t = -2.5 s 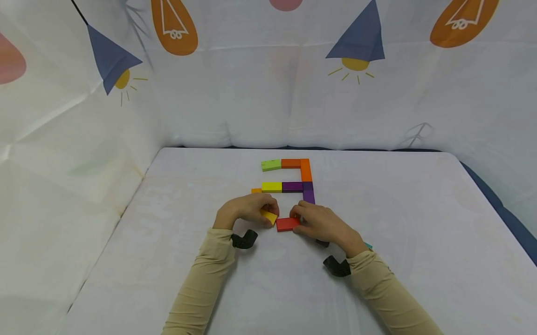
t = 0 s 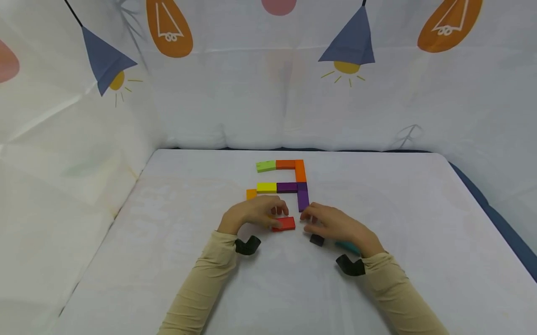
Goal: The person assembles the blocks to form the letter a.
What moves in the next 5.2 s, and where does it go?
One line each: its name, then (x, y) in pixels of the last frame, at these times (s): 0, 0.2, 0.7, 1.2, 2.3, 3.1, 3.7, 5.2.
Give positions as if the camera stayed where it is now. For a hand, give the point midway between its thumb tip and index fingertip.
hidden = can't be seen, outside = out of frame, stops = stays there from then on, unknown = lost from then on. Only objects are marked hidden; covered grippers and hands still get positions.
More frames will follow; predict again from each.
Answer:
small dark purple square block: (317, 240) (317, 240) (317, 237) (317, 237) (311, 227) (308, 224) (307, 222) (304, 219)
right hand: (305, 228) (309, 230) (315, 239) (317, 241) (313, 232) (311, 229) (309, 226) (306, 223)

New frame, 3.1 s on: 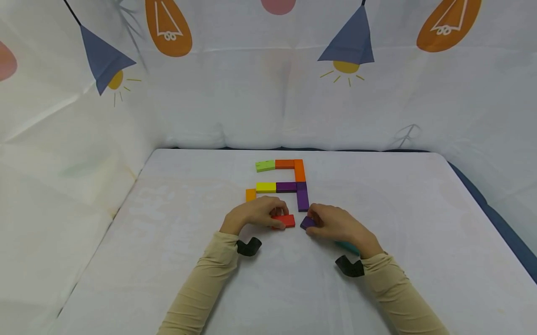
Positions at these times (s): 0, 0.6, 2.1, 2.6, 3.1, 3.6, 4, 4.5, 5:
left hand: (286, 225) (286, 225) (288, 224) (286, 219) (265, 220) (266, 222) (264, 207) (252, 195) (252, 198)
right hand: (311, 228) (309, 226) (305, 222) (307, 220) (324, 229) (333, 238) (338, 241) (347, 244) (345, 239)

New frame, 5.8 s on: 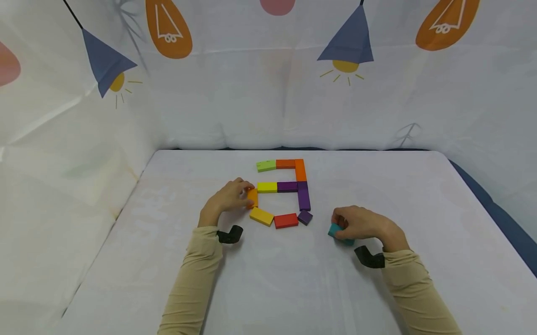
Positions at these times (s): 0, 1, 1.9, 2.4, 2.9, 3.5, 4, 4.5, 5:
teal rectangular block: (341, 234) (332, 232) (329, 229) (328, 227) (326, 228) (323, 227) (321, 226) stops
right hand: (338, 234) (329, 231) (327, 228) (327, 226) (326, 227) (323, 227) (321, 227) stops

